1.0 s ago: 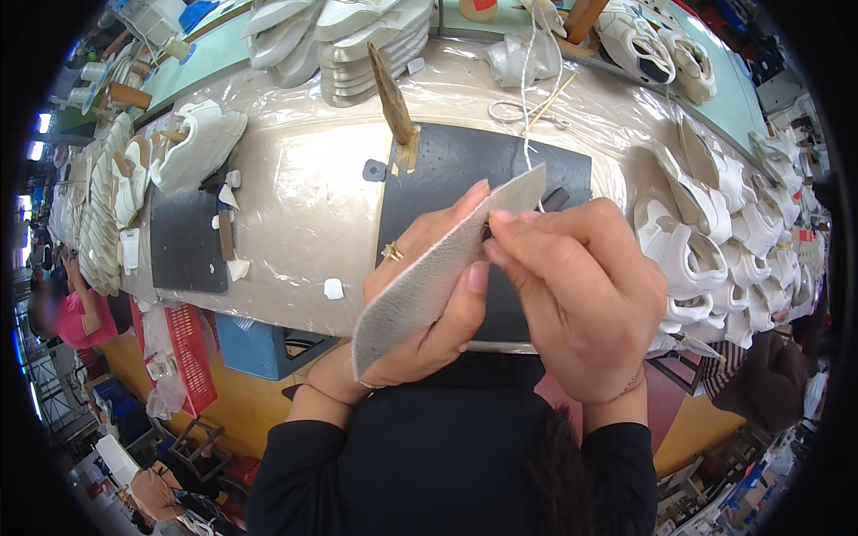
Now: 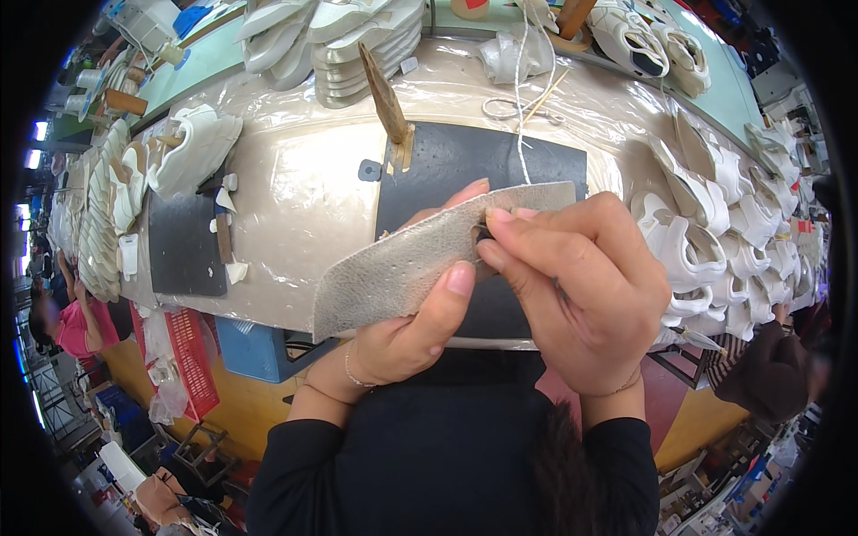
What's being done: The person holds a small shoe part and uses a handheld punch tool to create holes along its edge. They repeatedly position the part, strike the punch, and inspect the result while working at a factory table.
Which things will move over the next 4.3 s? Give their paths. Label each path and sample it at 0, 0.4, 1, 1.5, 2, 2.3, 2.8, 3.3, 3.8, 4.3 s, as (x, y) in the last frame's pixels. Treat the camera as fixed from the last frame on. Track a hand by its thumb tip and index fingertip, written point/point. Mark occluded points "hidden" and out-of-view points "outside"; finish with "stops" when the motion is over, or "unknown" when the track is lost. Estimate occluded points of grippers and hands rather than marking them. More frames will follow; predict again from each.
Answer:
small dark metal hand tool: (484, 232) (484, 230) (501, 229) (500, 232) (498, 230) (495, 224) (495, 217) (496, 222) (507, 223) (500, 223)
right hand: (499, 249)/(502, 222) (504, 248)/(503, 222) (515, 241)/(521, 222) (517, 250)/(518, 225) (518, 245)/(518, 225) (517, 237)/(518, 224) (509, 227)/(519, 209) (508, 235)/(518, 216) (519, 235)/(526, 214) (514, 238)/(517, 220)

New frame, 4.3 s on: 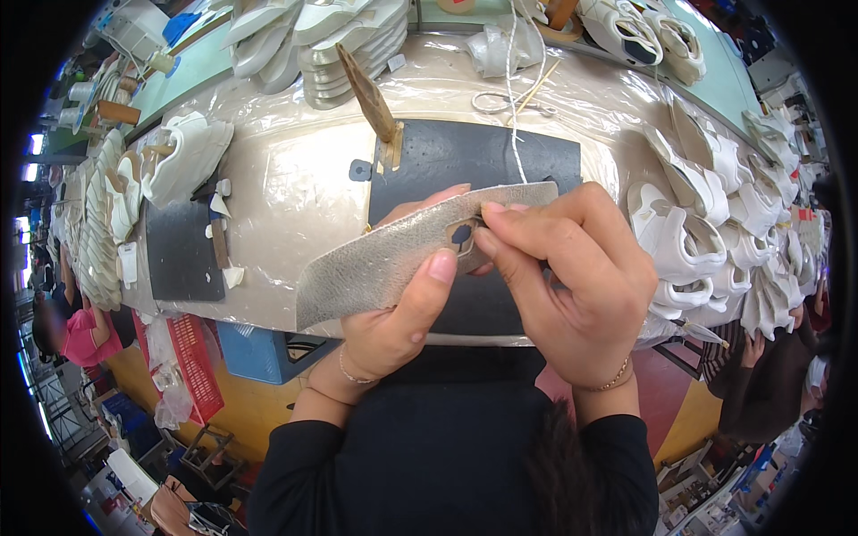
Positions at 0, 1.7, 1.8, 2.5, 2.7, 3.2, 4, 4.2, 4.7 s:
grey perforated leather shoe part: (418, 248) (419, 246) (419, 247) (422, 249) (425, 254) (441, 260) (413, 217) (449, 149) (448, 173)
small dark metal hand tool: (483, 222) (489, 222) (488, 222) (487, 220) (488, 219) (490, 212) (494, 243) (481, 244) (495, 232)
left hand: (448, 262)/(451, 183) (445, 264)/(423, 174) (443, 267)/(414, 176) (446, 269)/(415, 181) (453, 272)/(433, 180) (468, 257)/(464, 192) (448, 268)/(416, 188) (460, 262)/(437, 180) (459, 274)/(434, 179)
right hand: (498, 237)/(499, 218) (505, 237)/(507, 219) (506, 238)/(507, 219) (505, 234)/(507, 219) (506, 233)/(508, 218) (506, 223)/(513, 208) (508, 262)/(511, 236) (498, 262)/(499, 235) (508, 251)/(510, 227)

